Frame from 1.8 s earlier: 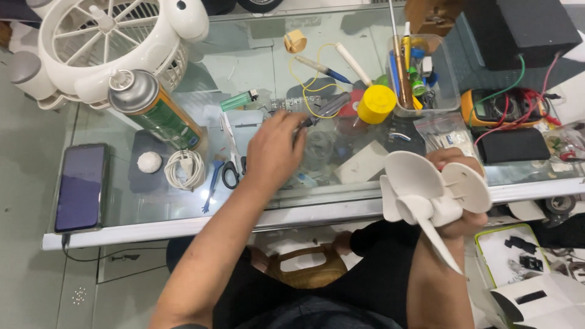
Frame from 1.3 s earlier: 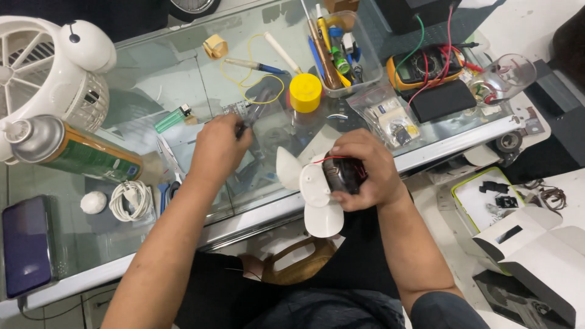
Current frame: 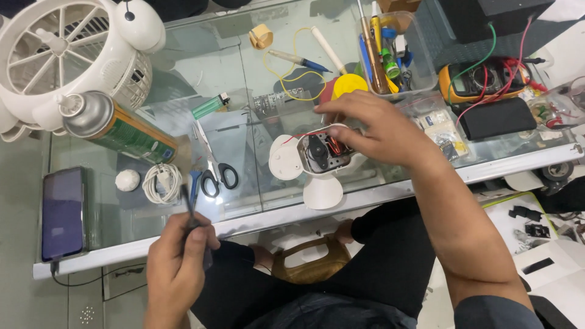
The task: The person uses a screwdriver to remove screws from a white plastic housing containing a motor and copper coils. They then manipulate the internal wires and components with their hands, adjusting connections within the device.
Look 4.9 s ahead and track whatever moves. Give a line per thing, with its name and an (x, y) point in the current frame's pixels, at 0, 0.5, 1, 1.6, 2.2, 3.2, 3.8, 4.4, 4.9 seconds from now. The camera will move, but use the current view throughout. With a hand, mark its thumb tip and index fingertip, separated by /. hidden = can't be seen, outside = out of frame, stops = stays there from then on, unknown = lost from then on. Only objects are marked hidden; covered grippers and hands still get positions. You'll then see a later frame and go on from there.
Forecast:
white fan motor housing with blades: (324, 157) (324, 157) (328, 152) (326, 152) (330, 150) (331, 151) (322, 153) (311, 163) (317, 150)
screwdriver with translucent gray handle: (194, 226) (238, 207) (265, 197) (270, 194) (272, 186) (278, 192) (291, 194) (278, 202) (279, 157)
left hand: (198, 227)/(209, 225) (245, 210)/(244, 208) (273, 198)/(273, 187) (277, 194)/(276, 186) (280, 189)/(271, 183) (287, 192)/(277, 195) (308, 197)/(293, 197) (223, 210)/(238, 220) (221, 208)/(243, 212)
right hand: (330, 132)/(315, 112) (350, 127)/(333, 110) (333, 125)/(316, 130) (329, 141)/(310, 134) (328, 139)/(312, 135) (327, 154)/(310, 144) (318, 174)/(298, 152) (322, 165)/(311, 164) (313, 141)/(312, 139)

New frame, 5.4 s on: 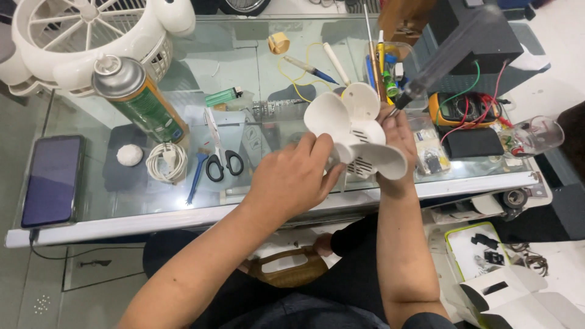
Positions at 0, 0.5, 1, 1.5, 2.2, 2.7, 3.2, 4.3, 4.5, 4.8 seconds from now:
white fan motor housing with blades: (361, 137) (335, 167) (339, 164) (350, 173) (352, 191) (352, 188) (337, 195) (336, 198) (329, 200) (323, 197)
screwdriver with translucent gray handle: (420, 85) (325, 129) (351, 102) (355, 90) (359, 115) (346, 114) (328, 118) (320, 137) (305, 146) (289, 144)
left hand: (341, 164)/(321, 150) (324, 177)/(305, 160) (334, 180)/(310, 175) (346, 182)/(321, 182) (337, 192)/(315, 217) (315, 206)/(333, 188) (319, 212)/(305, 202) (316, 199)/(308, 177) (303, 187)/(308, 171) (298, 177)/(314, 176)
right hand: (394, 124)/(381, 128) (341, 140)/(341, 143) (382, 197)/(353, 147) (392, 177)/(351, 149) (382, 187)/(350, 165) (376, 186)/(348, 166) (363, 186)/(336, 168) (363, 193)/(335, 175) (357, 199)/(330, 182) (347, 191)/(319, 179)

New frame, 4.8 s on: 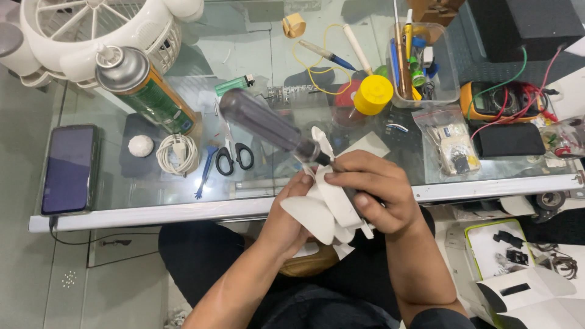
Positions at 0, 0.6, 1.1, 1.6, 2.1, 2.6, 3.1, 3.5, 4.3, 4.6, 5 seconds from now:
white fan motor housing with blades: (334, 196) (341, 198) (336, 205) (345, 191) (338, 171) (324, 132) (333, 139) (338, 138) stops
screwdriver with translucent gray handle: (297, 143) (317, 122) (297, 155) (329, 119) (296, 120) (281, 95) (275, 86) (270, 87) (263, 136) (272, 129) (275, 133)
left hand: (309, 172)/(326, 172) (324, 213)/(317, 190) (313, 207)/(317, 203) (323, 199)/(324, 185) (278, 175)/(313, 192) (276, 133)/(273, 116) (304, 108)/(305, 111) (291, 94)/(298, 96) (272, 136)/(270, 113) (269, 138)/(271, 110) (274, 109)/(267, 90)
right hand: (359, 197)/(330, 180) (367, 189)/(337, 169) (362, 205)/(332, 188) (372, 191)/(344, 167) (353, 172)/(333, 152) (312, 141)/(311, 127) (332, 169)/(325, 109) (333, 171)/(339, 101) (338, 169)/(338, 108) (338, 170)/(338, 110) (357, 168)/(340, 112)

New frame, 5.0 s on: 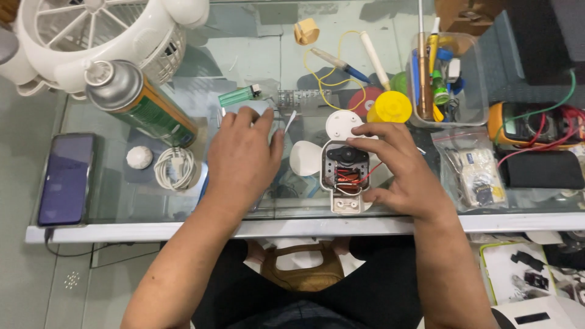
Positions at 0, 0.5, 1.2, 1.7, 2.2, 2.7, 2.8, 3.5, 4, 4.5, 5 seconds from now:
white fan motor housing with blades: (346, 166) (350, 168) (346, 164) (347, 163) (347, 164) (348, 164) (350, 163) (354, 153) (353, 161) (353, 160) (350, 157)
left hand: (277, 132)/(270, 111) (337, 162)/(343, 143) (325, 149)/(329, 145) (323, 154)/(332, 145) (324, 157)/(332, 143) (329, 155)/(328, 142) (330, 157)/(329, 143) (348, 141)/(359, 135) (343, 161)/(361, 152) (362, 151)/(351, 147) (352, 144)/(341, 147)
right hand: (363, 208)/(349, 141) (387, 133)/(373, 130) (369, 166)/(364, 152) (361, 164)/(369, 148) (363, 164)/(369, 150) (364, 164)/(381, 152) (364, 161)/(376, 150) (392, 127)/(369, 119) (385, 193)/(376, 183) (379, 168)/(379, 166) (346, 167)/(374, 165)

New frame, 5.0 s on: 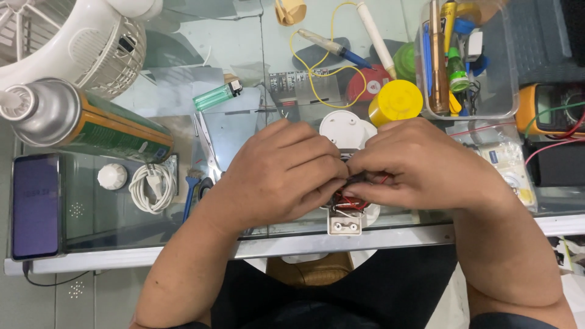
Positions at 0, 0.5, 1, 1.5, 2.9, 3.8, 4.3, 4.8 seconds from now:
white fan motor housing with blades: (346, 181) (344, 183) (346, 176) (347, 181) (341, 183) (339, 186) (337, 185) (337, 197)
left hand: (347, 171)/(334, 174) (338, 193)/(327, 195) (364, 221)/(342, 223) (324, 194)/(324, 194) (316, 182)/(317, 178) (320, 200)/(321, 188) (31, 293)/(101, 274) (232, 110)/(219, 80)
right hand: (343, 190)/(376, 186) (350, 185)/(359, 189) (357, 174)/(355, 173) (363, 172)/(359, 173) (328, 199)/(334, 198) (328, 200)/(340, 199) (334, 205)/(336, 200) (338, 204)/(331, 208)

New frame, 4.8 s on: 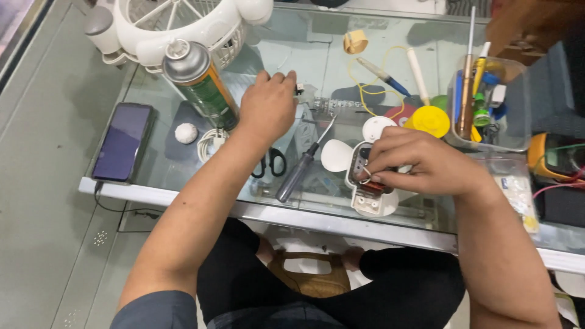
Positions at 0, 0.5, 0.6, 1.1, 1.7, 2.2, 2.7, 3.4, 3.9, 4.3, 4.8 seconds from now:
white fan motor housing with blades: (371, 170) (379, 167) (379, 168) (384, 165) (382, 164) stops
green lighter: (285, 90) (305, 103) (312, 184) (335, 188) (333, 187) (336, 187) (335, 187) (335, 187) (333, 186) (289, 98) (291, 94)
left hand: (293, 102)/(290, 77) (306, 114)/(313, 109) (307, 166)/(324, 192) (339, 171)/(341, 197) (332, 168)/(342, 189) (333, 175)/(343, 191) (333, 175)/(344, 191) (332, 174)/(341, 192) (330, 173)/(343, 186) (289, 103)/(287, 92) (288, 135)/(291, 138)

